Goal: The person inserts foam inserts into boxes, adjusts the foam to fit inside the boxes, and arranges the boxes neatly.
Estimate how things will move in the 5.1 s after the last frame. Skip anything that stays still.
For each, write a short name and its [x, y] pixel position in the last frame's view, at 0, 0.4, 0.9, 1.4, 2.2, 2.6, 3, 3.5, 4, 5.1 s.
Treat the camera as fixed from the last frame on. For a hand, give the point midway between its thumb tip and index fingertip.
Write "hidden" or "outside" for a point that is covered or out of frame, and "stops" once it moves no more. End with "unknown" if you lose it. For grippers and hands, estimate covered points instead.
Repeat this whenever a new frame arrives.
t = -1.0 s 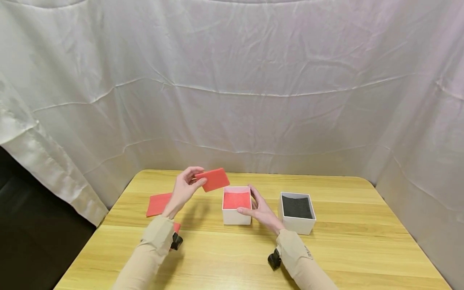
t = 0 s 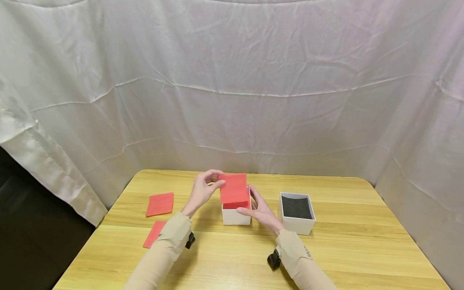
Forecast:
red foam square: [233, 188] [236, 192] [237, 195] [237, 197] stops
left hand: [227, 179] [229, 181] [231, 184] [231, 186] [234, 194] [236, 196] [236, 199] [241, 202] [245, 203] [233, 193]

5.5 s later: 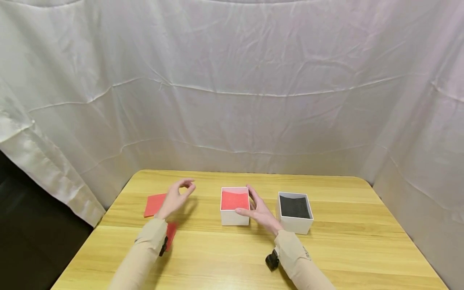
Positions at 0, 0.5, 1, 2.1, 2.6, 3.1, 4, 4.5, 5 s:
red foam square: [155, 204] [155, 204] [167, 201] [183, 202] [187, 206] [189, 205] [194, 198] [201, 192] [209, 188]
left hand: [197, 184] [168, 190] [169, 196] [184, 199] [188, 200] [189, 197] [193, 189] [199, 183] [208, 180]

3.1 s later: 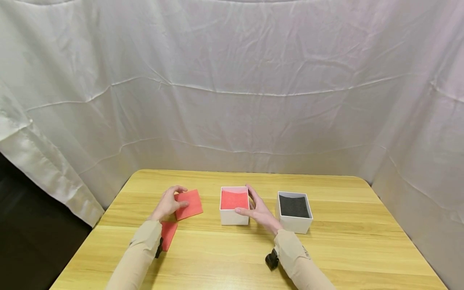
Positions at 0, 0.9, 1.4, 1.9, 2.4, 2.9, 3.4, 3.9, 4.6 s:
red foam square: [188, 205] [194, 197] [201, 192] [209, 187] [220, 189] [228, 191] [233, 192] [235, 195] [235, 198]
left hand: [189, 197] [193, 188] [198, 183] [207, 180] [218, 180] [227, 182] [232, 184] [234, 186] [235, 195]

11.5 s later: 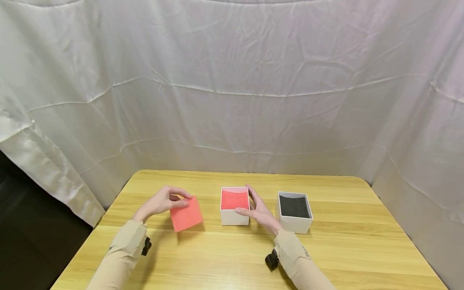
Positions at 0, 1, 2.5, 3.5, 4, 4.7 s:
red foam square: [186, 214] [206, 191] [228, 192] [234, 196] stops
left hand: [191, 203] [202, 190] [223, 185] [229, 187] [229, 189] [232, 195]

